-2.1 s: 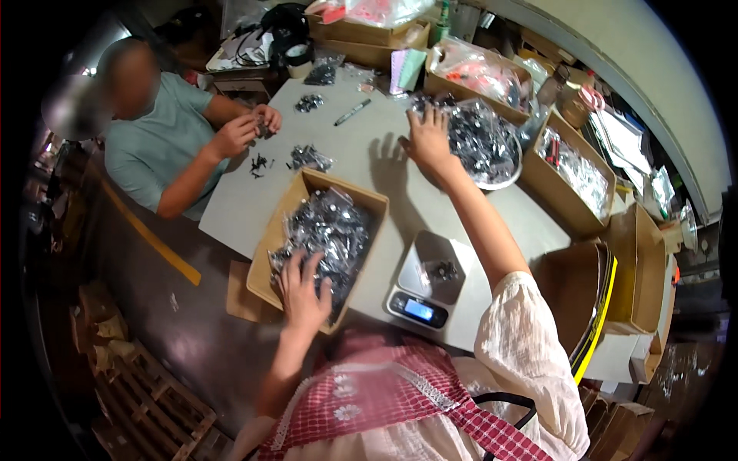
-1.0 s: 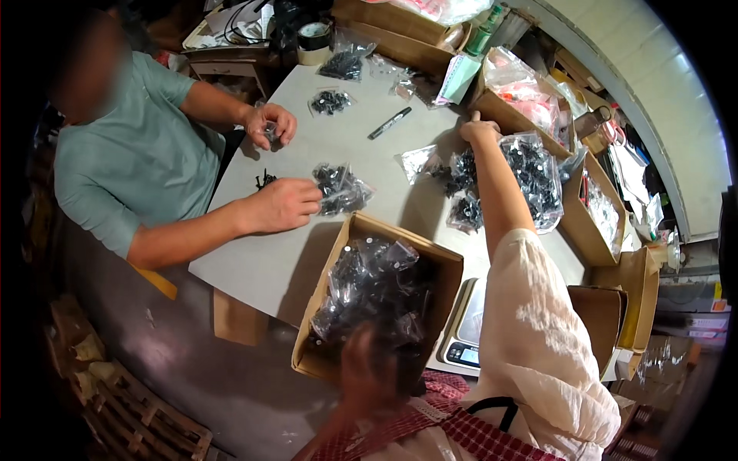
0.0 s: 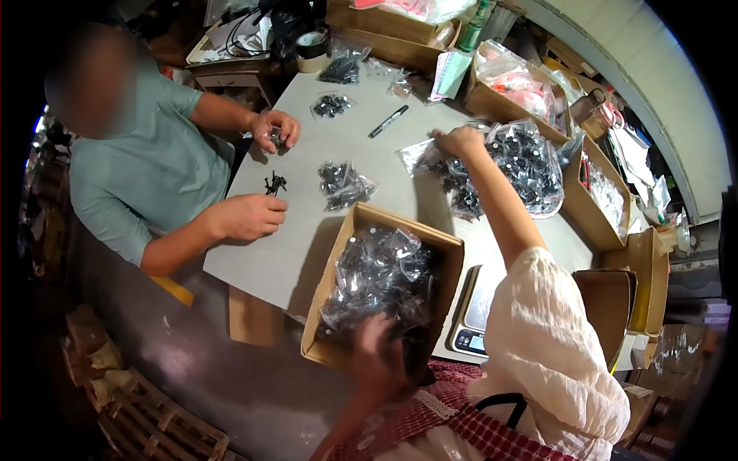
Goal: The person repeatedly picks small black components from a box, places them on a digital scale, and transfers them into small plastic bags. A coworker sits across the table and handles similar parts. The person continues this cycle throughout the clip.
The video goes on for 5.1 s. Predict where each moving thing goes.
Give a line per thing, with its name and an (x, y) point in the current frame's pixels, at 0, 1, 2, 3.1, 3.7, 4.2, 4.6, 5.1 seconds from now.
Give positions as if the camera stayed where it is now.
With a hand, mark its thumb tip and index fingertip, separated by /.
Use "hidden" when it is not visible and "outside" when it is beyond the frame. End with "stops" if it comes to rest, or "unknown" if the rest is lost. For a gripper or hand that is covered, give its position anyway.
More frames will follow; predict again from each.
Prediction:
small clear bag of black parts: (501, 305) (501, 305) (501, 305) (501, 305) (508, 287) (473, 282) (467, 306) (456, 309)
small clear bag of black parts: hidden hidden hidden hidden (522, 299) (500, 305) (500, 305) (494, 293)
small clear bag of black parts: hidden (430, 129) (430, 129) (497, 242) stops
left hand: (397, 340)/(377, 317) (404, 328)/(409, 319) (396, 76)/(393, 78) (492, 237)/(498, 230) (511, 289)/(516, 266) (482, 260)/(482, 267) (483, 296)/(490, 279) (490, 299)/(485, 278)
right hand: (432, 131)/(456, 135) (456, 224)/(450, 201) (414, 186)/(411, 162) (514, 241)/(516, 226) (516, 305)/(528, 293) (533, 279)/(535, 266) (528, 280)/(532, 265) (542, 299)/(554, 290)

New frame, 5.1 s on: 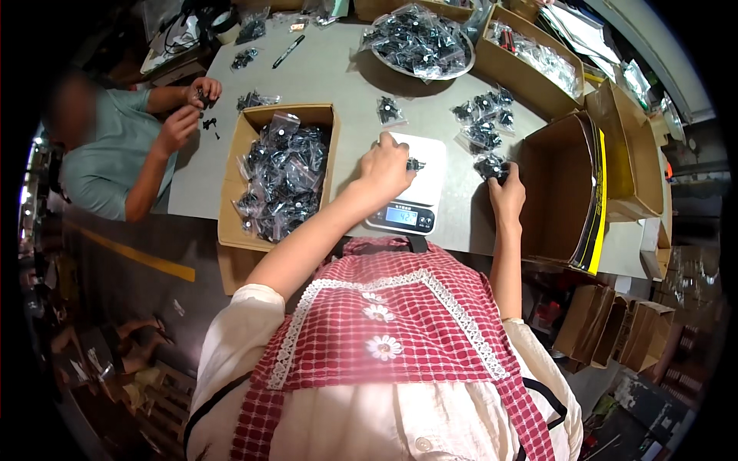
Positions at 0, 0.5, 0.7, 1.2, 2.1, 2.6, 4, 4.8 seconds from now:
small clear bag of black parts: (341, 170) (314, 170) hidden hidden hidden hidden hidden hidden
small clear bag of black parts: (412, 165) (311, 150) hidden hidden hidden hidden hidden hidden
small clear bag of black parts: (491, 168) (417, 180) (375, 167) (378, 167) hidden hidden hidden hidden
small clear bag of black parts: (390, 111) (390, 111) (390, 111) (437, 117) (404, 165) (408, 158) hidden hidden
small clear bag of black parts: hidden hidden hidden hidden (494, 165) (490, 171) (375, 159) hidden
small clear bag of black parts: hidden hidden hidden hidden hidden hidden (486, 138) (501, 171)
left hand: (412, 173)/(402, 154) (295, 160)/(322, 137) (266, 158)/(276, 151) (371, 175)/(373, 148) (285, 165)/(287, 148) (416, 167)/(405, 135) (375, 160)/(374, 148) (414, 162)/(418, 137)
right hand: (494, 177)/(506, 165) (445, 159)/(440, 143) (406, 115)/(417, 103) (442, 113)/(440, 117) (498, 173)/(510, 155) (482, 178)/(489, 158) (476, 141)/(499, 128) (517, 171)/(516, 171)

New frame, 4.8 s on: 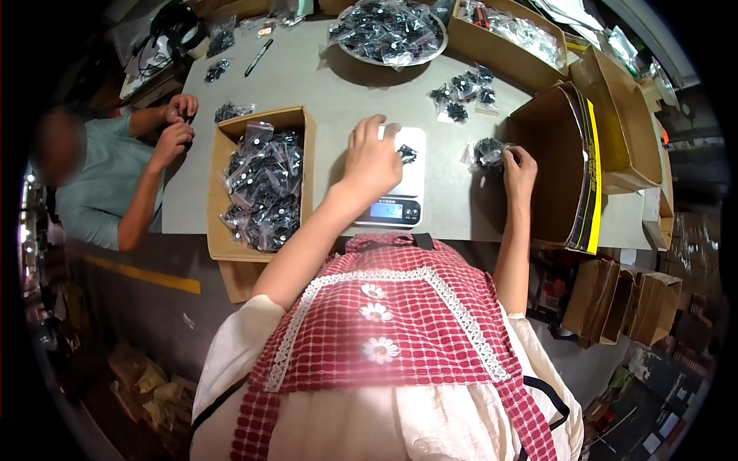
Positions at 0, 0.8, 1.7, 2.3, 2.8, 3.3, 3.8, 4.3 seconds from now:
small clear bag of black parts: (488, 152) (382, 164) (364, 153) hidden hidden hidden hidden hidden
small clear bag of black parts: hidden (479, 159) (395, 166) (395, 166) (361, 161) hidden hidden hidden
small clear bag of black parts: hidden hidden hidden (475, 158) (397, 156) (397, 156) (399, 156) hidden
small clear bag of black parts: hidden hidden hidden hidden hidden (446, 108) (477, 138) (402, 167)
left hand: (395, 153)/(395, 127) (263, 173)/(261, 150) (364, 162)/(362, 140) (370, 164)/(367, 138) (364, 168)/(355, 153) (266, 185)/(274, 169) (394, 163)/(403, 143) (260, 163)/(257, 144)
right hand: (505, 150)/(504, 150) (481, 172)/(490, 151) (460, 148)/(469, 126) (468, 160)/(480, 159) (446, 121)/(447, 121) (438, 120)/(442, 101) (479, 144)/(492, 135) (471, 168)/(492, 162)

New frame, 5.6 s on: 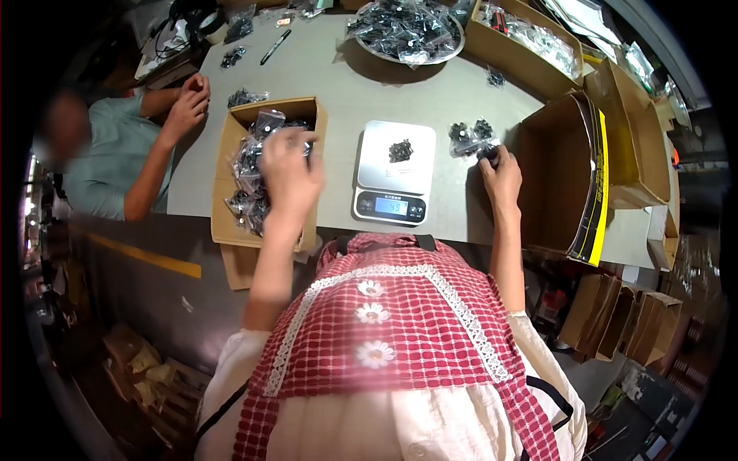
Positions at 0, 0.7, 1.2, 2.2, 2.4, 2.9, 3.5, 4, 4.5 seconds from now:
small clear bag of black parts: (489, 153) (451, 162) (404, 147) hidden hidden hidden hidden hidden hidden
small clear bag of black parts: hidden hidden (469, 144) (393, 152) (393, 152) (395, 149) hidden hidden hidden
small clear bag of black parts: hidden hidden hidden (465, 162) (473, 154) (459, 152) (405, 163) (413, 165) hidden
small clear bag of black parts: hidden hidden (481, 130) (481, 130) (481, 130) (481, 130) (468, 136) (473, 139) (403, 149)
left hand: (313, 153)/(311, 139) (383, 160)/(387, 140) (281, 157)/(283, 136) (283, 157)/(282, 133) (342, 154)/(345, 128) (396, 155)/(393, 126) (307, 152)/(311, 128) (405, 169)/(410, 147) (258, 171)/(250, 147)
right hand: (485, 161)/(493, 155) (457, 150)/(457, 146) (466, 149)/(472, 136) (462, 169)/(478, 158) (468, 158)/(481, 155) (458, 158)/(462, 150) (465, 142)/(472, 131) (473, 144)/(477, 131) (485, 85)/(498, 69)

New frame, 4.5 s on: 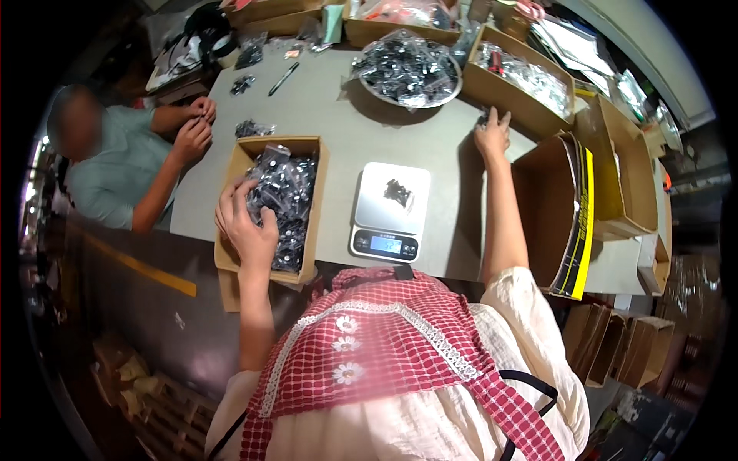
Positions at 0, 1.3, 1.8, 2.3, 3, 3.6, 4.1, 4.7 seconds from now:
small clear bag of black parts: (485, 118) (399, 201) (399, 201) (399, 201) (399, 201) (349, 173) hidden hidden
small clear bag of black parts: hidden hidden hidden hidden (486, 188) (408, 190) (408, 190) (312, 167)
small clear bag of black parts: hidden hidden hidden hidden hidden (469, 206) (481, 212) (390, 196)
small clear bag of black parts: hidden hidden hidden hidden hidden hidden (470, 227) (485, 201)
left hand: (263, 206)/(256, 183) (282, 208)/(259, 174) (301, 163)/(285, 148) (311, 223)/(299, 196) (384, 198)/(389, 182) (341, 168)/(357, 160) (396, 179)/(399, 172) (318, 160)/(318, 157)
right hand: (478, 125)/(492, 108) (418, 95)/(439, 64) (399, 61)/(414, 45) (447, 44)/(446, 51) (503, 176)/(495, 177) (463, 201)/(468, 191) (479, 212)/(483, 200) (482, 199)/(499, 183)

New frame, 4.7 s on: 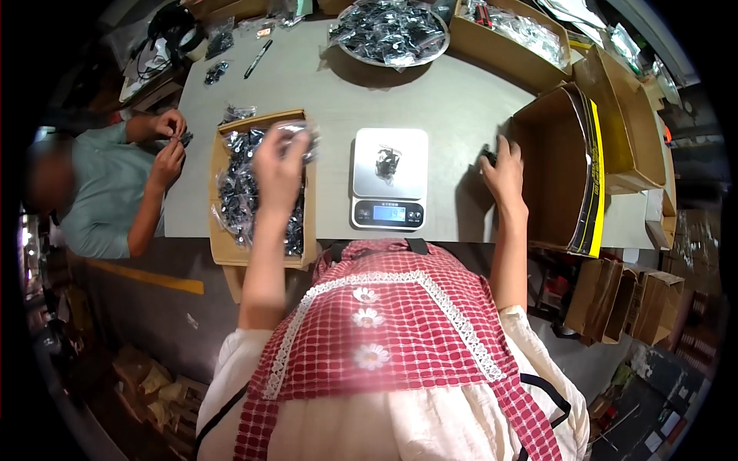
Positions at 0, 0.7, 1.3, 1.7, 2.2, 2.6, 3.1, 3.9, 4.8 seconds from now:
small clear bag of black parts: (489, 158) (466, 150) (391, 163) (391, 163) (397, 168) (366, 152) (354, 173) hidden hidden
small clear bag of black parts: hidden hidden hidden (429, 55) (486, 101) (397, 169) (397, 169) (393, 172) hidden
small clear bag of black parts: hidden hidden hidden hidden (465, 124) (466, 126) (463, 119) (422, 156) (398, 171)
small clear bag of black parts: hidden hidden hidden hidden hidden (493, 117) (493, 117) (493, 117) (470, 148)
left hand: (305, 134)/(304, 130) (400, 162)/(391, 131) (263, 206)/(260, 182) (304, 195)/(312, 176) (387, 167)/(392, 143) (371, 159)/(365, 143) (358, 143)/(369, 147) (384, 180)/(377, 165) (388, 175)/(406, 151)
right hand: (484, 156)/(501, 138) (460, 152)/(462, 141) (381, 56)/(393, 19) (424, 60)/(426, 46) (486, 112)/(487, 113) (457, 132)/(469, 117) (471, 133)/(470, 113) (434, 146)/(436, 135) (466, 145)/(474, 141)

